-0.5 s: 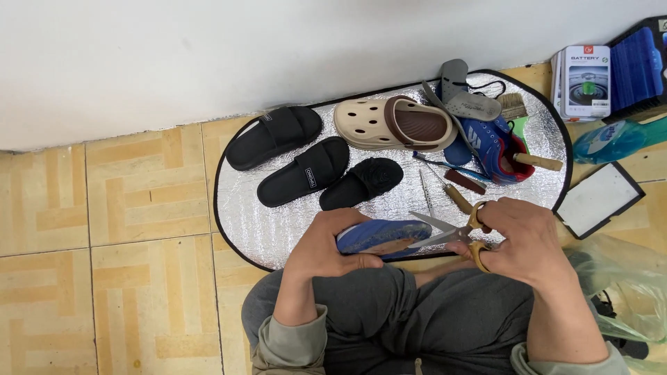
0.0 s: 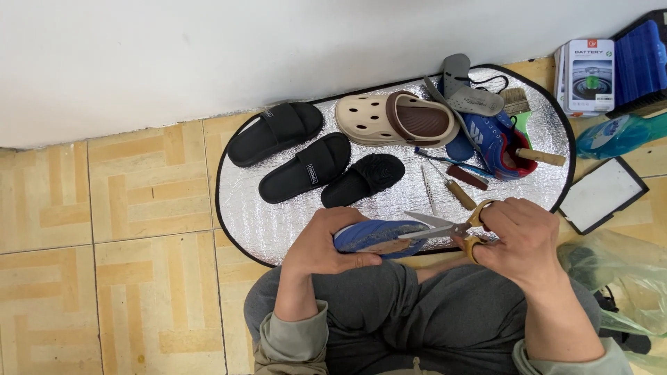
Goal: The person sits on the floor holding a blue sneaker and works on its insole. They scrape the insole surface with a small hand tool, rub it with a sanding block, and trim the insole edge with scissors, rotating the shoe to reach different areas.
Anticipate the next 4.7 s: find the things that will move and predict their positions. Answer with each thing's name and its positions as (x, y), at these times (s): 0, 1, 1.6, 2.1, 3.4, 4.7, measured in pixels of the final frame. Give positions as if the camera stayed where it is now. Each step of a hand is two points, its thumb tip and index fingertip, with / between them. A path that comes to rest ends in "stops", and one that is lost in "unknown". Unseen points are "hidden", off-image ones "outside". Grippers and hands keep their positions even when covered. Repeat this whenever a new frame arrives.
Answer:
right hand: (463, 232)/(485, 228) (451, 237)/(482, 226) (442, 233)/(475, 240) (457, 244)/(480, 234) (459, 228)/(478, 224) (479, 217)/(486, 221)

